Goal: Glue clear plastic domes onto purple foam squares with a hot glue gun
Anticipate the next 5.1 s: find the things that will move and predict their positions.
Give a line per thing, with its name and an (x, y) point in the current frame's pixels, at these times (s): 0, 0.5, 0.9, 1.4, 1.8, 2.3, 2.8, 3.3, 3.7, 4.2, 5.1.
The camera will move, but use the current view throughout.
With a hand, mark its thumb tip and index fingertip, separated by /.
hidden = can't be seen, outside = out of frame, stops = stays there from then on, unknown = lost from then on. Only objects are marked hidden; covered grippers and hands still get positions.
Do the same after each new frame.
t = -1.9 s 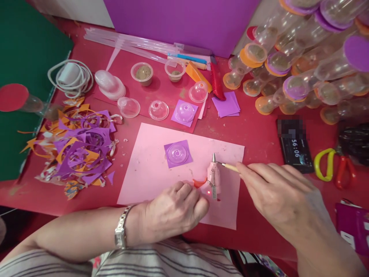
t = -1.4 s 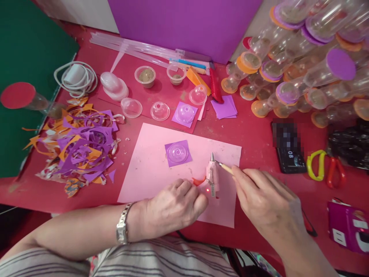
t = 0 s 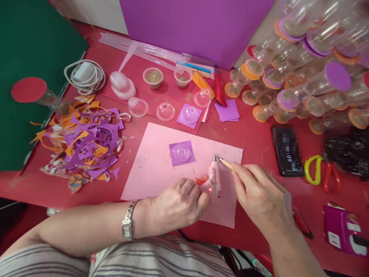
wooden-handled craft knife: (230, 166) (231, 163) (225, 166) (223, 169) (221, 165) (232, 159) (229, 154) (226, 153) (228, 153) (229, 168) (226, 170)
right hand: (239, 172)/(231, 163) (238, 163)/(235, 166) (242, 168)/(230, 170) (235, 177)/(229, 176) (231, 173)/(225, 165) (239, 163)/(229, 157) (245, 151)/(231, 152) (238, 150)/(224, 154) (243, 153)/(228, 149) (244, 175)/(229, 166) (237, 180)/(227, 169)

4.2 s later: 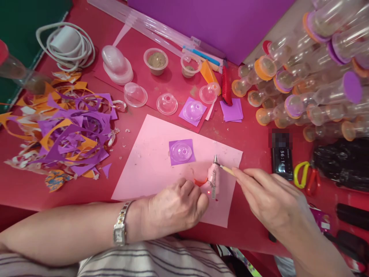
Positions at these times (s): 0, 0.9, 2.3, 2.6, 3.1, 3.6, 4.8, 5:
wooden-handled craft knife: (230, 171) (228, 173) (238, 165) (237, 163) (236, 169) (234, 173) (236, 166) (237, 165)
right hand: (246, 180)/(231, 169) (238, 184)/(229, 172) (247, 166)/(233, 164) (244, 161)/(232, 162) (243, 170)/(232, 167) (243, 179)/(233, 170) (241, 167)/(231, 165) (244, 168)/(233, 165)

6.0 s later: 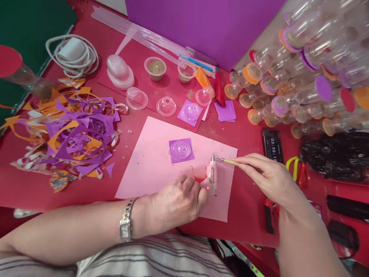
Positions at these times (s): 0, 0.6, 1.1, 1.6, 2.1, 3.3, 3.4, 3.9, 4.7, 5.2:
right hand: (240, 164)/(230, 163) (236, 158)/(227, 161) (234, 158)/(224, 160) (237, 158)/(224, 159) (235, 155)/(224, 160) (243, 160)/(230, 163) (242, 160)/(230, 163) (238, 159)/(224, 160) stops

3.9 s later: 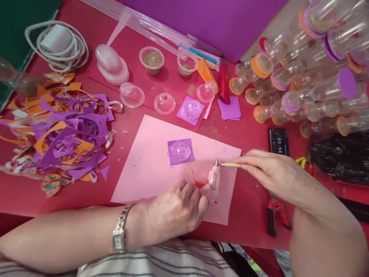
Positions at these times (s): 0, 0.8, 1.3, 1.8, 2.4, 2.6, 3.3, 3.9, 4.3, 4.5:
pink hot glue gun: (213, 182) (213, 184) (212, 185) (211, 186) (211, 186) (214, 188) (208, 163) (223, 195) (219, 202) (216, 202)
wooden-handled craft knife: (234, 165) (234, 163) (231, 164) (232, 162) (239, 163) (249, 166) (284, 178) (262, 188) (248, 193) (243, 189)
left hand: (196, 200)/(196, 206) (196, 201)/(195, 206) (197, 201)/(198, 202) (197, 200)/(203, 195) (200, 198)/(201, 196) (198, 198)/(200, 201) (197, 177)/(191, 175) (230, 227)/(213, 214) (232, 232)/(218, 217) (229, 233)/(218, 219)
right hand: (242, 162)/(226, 162) (240, 161)/(228, 161) (240, 162)/(230, 163) (237, 162)/(230, 162) (248, 164)/(238, 164) (257, 170)/(249, 166) (284, 183)/(280, 178) (264, 195)/(257, 189) (248, 197)/(246, 193) (244, 195)/(241, 190)

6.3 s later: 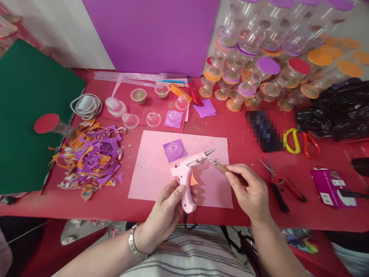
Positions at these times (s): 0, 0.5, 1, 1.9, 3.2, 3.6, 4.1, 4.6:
pink hot glue gun: (184, 173) (184, 172) (183, 169) (219, 182) stops
wooden-handled craft knife: (224, 169) (222, 169) (232, 170) (252, 146) (215, 139) (213, 138) (215, 139) (211, 141)
left hand: (190, 184)/(192, 187) (190, 185)/(190, 187) (188, 189)/(186, 184) (205, 192)/(206, 196) (202, 161)/(205, 156) stops
right hand: (227, 172)/(225, 172) (227, 171)/(224, 172) (235, 174)/(231, 174) (253, 152)/(252, 149) (219, 138)/(215, 139) (219, 139)/(213, 139) (219, 140)/(216, 141) (216, 141)/(211, 142)

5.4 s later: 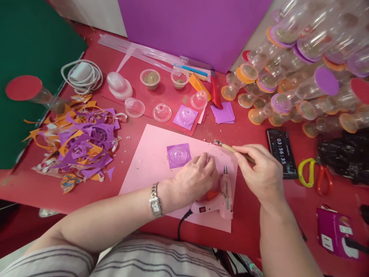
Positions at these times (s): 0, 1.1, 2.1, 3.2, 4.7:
wooden-handled craft knife: (229, 148) (232, 148) (233, 153) (228, 169) (225, 173)
left hand: (208, 175)/(210, 170) (207, 175)/(208, 170) (204, 175)/(206, 177) (210, 167)/(213, 164) (217, 166)/(197, 164)
right hand: (237, 153)/(230, 151) (238, 152)/(233, 151) (238, 157)/(235, 155) (236, 175)/(234, 173) (235, 180)/(232, 179)

